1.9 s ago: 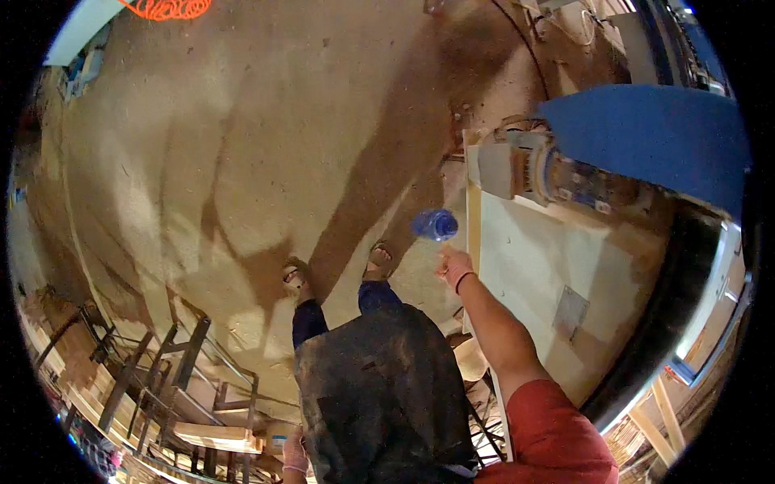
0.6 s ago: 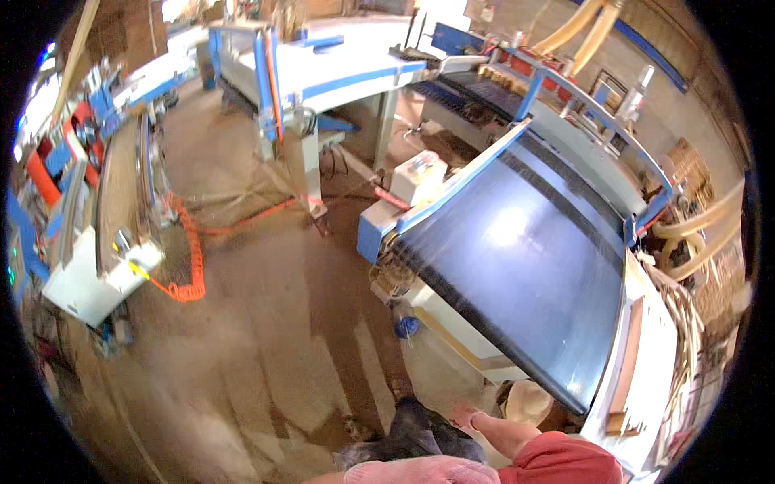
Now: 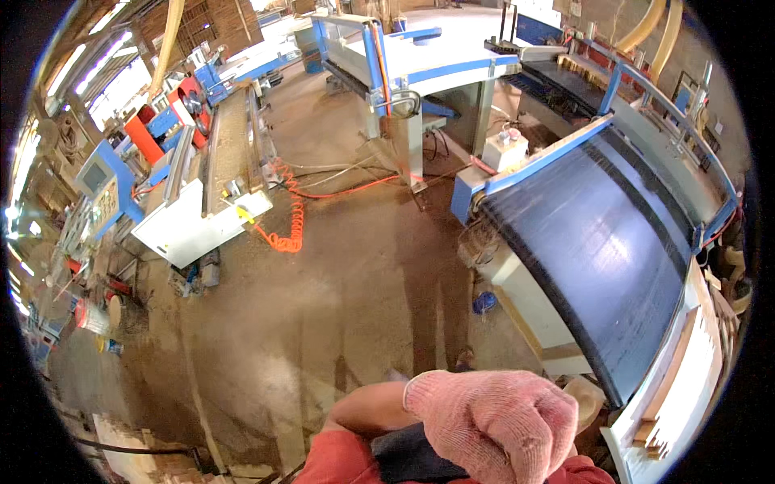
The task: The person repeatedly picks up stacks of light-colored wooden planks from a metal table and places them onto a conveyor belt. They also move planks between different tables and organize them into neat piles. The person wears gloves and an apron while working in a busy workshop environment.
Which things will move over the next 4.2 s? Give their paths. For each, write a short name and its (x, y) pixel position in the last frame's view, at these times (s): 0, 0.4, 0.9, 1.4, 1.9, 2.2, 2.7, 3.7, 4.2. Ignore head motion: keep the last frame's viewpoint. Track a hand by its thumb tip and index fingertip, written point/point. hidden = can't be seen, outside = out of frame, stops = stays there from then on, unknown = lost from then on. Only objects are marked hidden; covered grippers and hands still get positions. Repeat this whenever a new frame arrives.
stack of light wooden planks: (678, 381) (678, 381) (678, 381) (664, 307) (636, 251) (564, 171) (521, 131) hidden hidden
left hand: outside (553, 435)/(570, 430) (665, 313)/(667, 305) (646, 330)/(647, 295) (604, 266)/(600, 231) (514, 180)/(503, 156) (459, 133)/(444, 121) (570, 387)/(566, 380) (584, 390)/(575, 380)
right hand: (499, 401)/(503, 400) (479, 340)/(475, 334) (646, 311)/(646, 299) (690, 324)/(682, 339) (651, 285)/(653, 300) (581, 211)/(586, 220) (516, 177)/(517, 177) (543, 468)/(540, 460) outside

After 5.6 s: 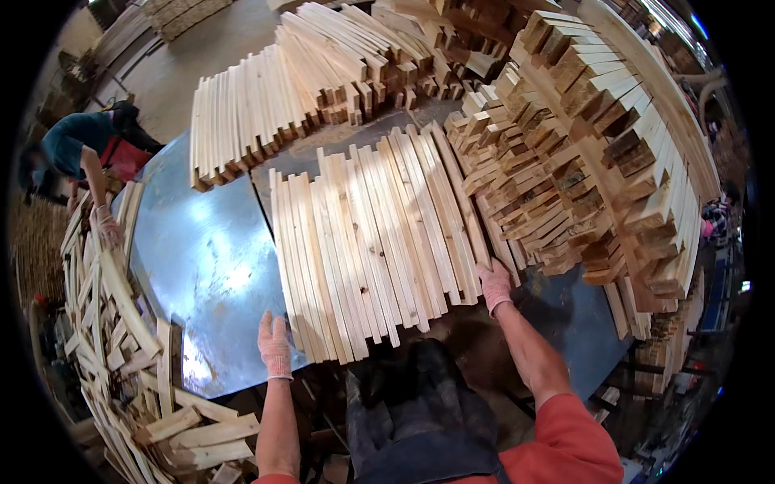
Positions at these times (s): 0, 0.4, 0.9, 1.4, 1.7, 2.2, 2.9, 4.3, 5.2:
wide stack of knotty wooden planks: (373, 242) (373, 240) (363, 245) (366, 256) (371, 283) (354, 341) outside (394, 450) (395, 450)
left hand: (279, 320)/(270, 314) (283, 287)/(274, 277) (266, 284)/(259, 270) (282, 294)/(279, 281) (294, 323)/(299, 311) (296, 413)/(293, 395) outside (451, 483)/outside outside
right hand: (479, 265)/(486, 258) (481, 267)/(480, 269) (454, 258)/(460, 253) (456, 260)/(452, 252) (464, 281)/(451, 280) (467, 296)/(445, 294) (373, 434)/(351, 435) (326, 400)/(316, 399) (334, 415)/(312, 378)

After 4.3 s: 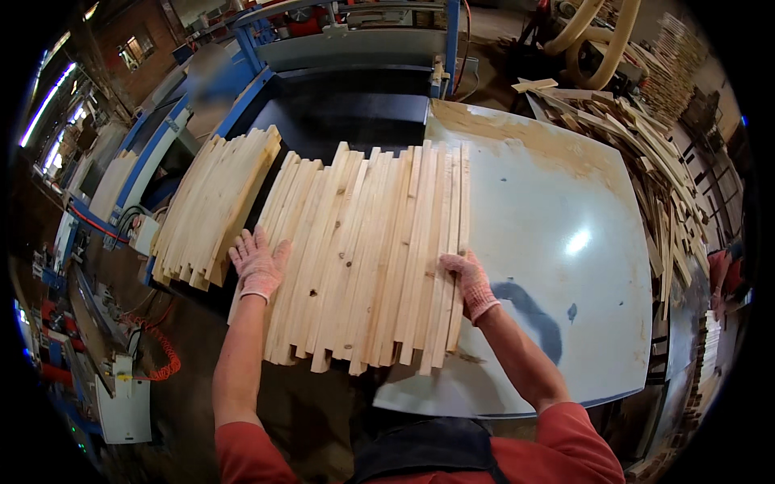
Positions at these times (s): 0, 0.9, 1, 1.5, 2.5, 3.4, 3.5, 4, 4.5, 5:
wide stack of knotty wooden planks: (361, 254) (369, 254) (366, 249) (347, 253) (365, 259) (335, 248) stops
single wooden plank: hidden hidden hidden hidden (331, 206) (389, 227) (386, 227) (387, 238) (442, 201) (474, 208)
small bundle of wooden planks: hidden hidden hidden hidden hidden (440, 261) (443, 259) (508, 275) (500, 255) (500, 255)
left hand: (289, 246)/(257, 229) (284, 246)/(254, 226) (324, 269)/(302, 233) (417, 349)/(396, 288) (327, 284)/(321, 231) (368, 290)/(376, 248) (369, 293)/(378, 252) (367, 288)/(379, 248) (374, 258)/(358, 204) (129, 261)/(117, 266)
right hand: (450, 259)/(452, 254) (440, 253)/(466, 265) (446, 246)/(472, 252) (396, 144)/(404, 140) (440, 241)/(457, 257) (437, 246)/(454, 259) (442, 245)/(457, 259) (512, 265)/(528, 273) (456, 209)/(449, 208) (489, 206)/(498, 206)

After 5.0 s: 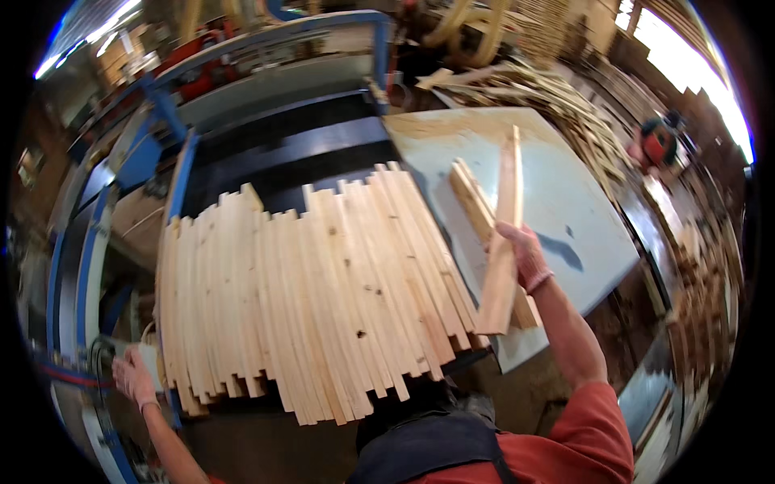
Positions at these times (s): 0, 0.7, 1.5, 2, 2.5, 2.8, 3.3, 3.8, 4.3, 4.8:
single wooden plank: (506, 232) (661, 346) (653, 192) (597, 173) (675, 256) (716, 328) stops
left hand: (134, 344)/(119, 352) (557, 367)/(547, 319) (529, 171)/(524, 167) (496, 168)/(489, 160) (569, 196)/(561, 181) (624, 258)/(621, 245) (621, 404)/(618, 402) (613, 410)/(609, 411) (652, 453)/(650, 445) unknown
right hand: (505, 227)/(504, 224) (584, 300)/(573, 284) (573, 332)/(582, 315) (575, 331)/(580, 313) (583, 375)/(595, 353) (621, 421)/(630, 404) outside outside unknown

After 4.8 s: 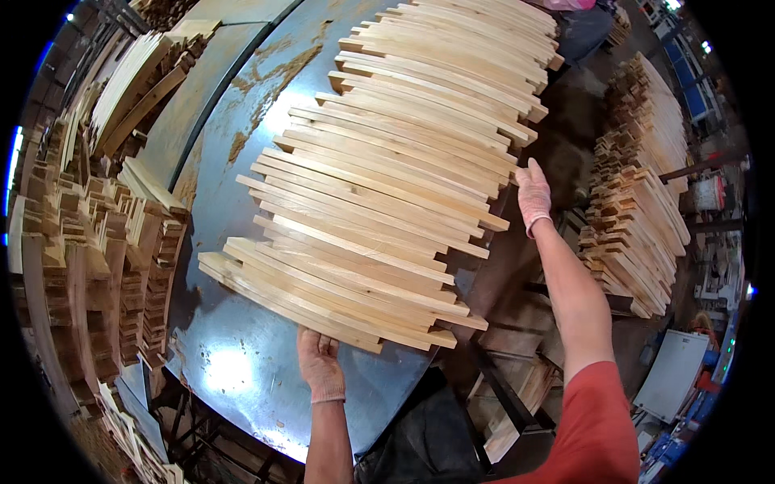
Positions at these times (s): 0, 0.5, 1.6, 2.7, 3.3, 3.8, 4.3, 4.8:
uneven stack of wooden planks: (369, 230) (335, 270) (306, 354) outside outside outside outside outside
left hand: (308, 329)/(312, 320) (262, 352)/(260, 346) (272, 397)/(281, 390) outside outside outside outside outside
right hand: (518, 170)/(529, 160) (475, 256)/(473, 242) (393, 299)/(380, 296) outside outside outside outside outside

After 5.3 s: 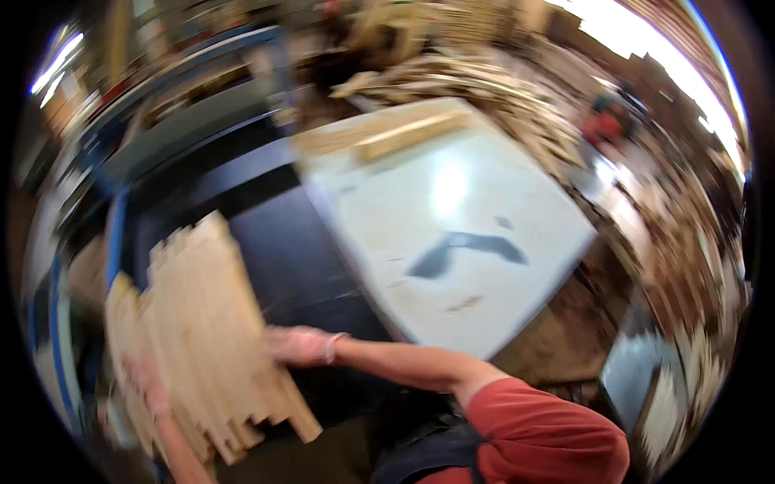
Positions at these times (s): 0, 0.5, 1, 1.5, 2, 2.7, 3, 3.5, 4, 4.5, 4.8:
uneven stack of wooden planks: (206, 345) (498, 293) stops
stack of pale wooden planks: (642, 232) (642, 232) (642, 232) (642, 232) (642, 232) (640, 221) (640, 223) (638, 229) (638, 219) (639, 181) (637, 195)
left hand: (143, 352)/(127, 348) (492, 282)/(485, 271) (598, 258)/(593, 258) (616, 224)/(612, 223) (600, 210)/(590, 200) (608, 208)/(603, 203) (609, 204)/(604, 197) (615, 211)/(606, 214) (616, 209)/(606, 212) (621, 189)/(605, 184) (618, 217)/(594, 211)
right hand: (278, 362)/(274, 356) (559, 340)/(546, 337) (602, 328)/(591, 329) (623, 294)/(616, 298) (644, 272)/(644, 282) (647, 261)/(645, 264) (650, 258)/(649, 261) (645, 267)/(640, 268) (651, 256)/(643, 255) (656, 202)/(643, 201) (641, 195)/(628, 194)

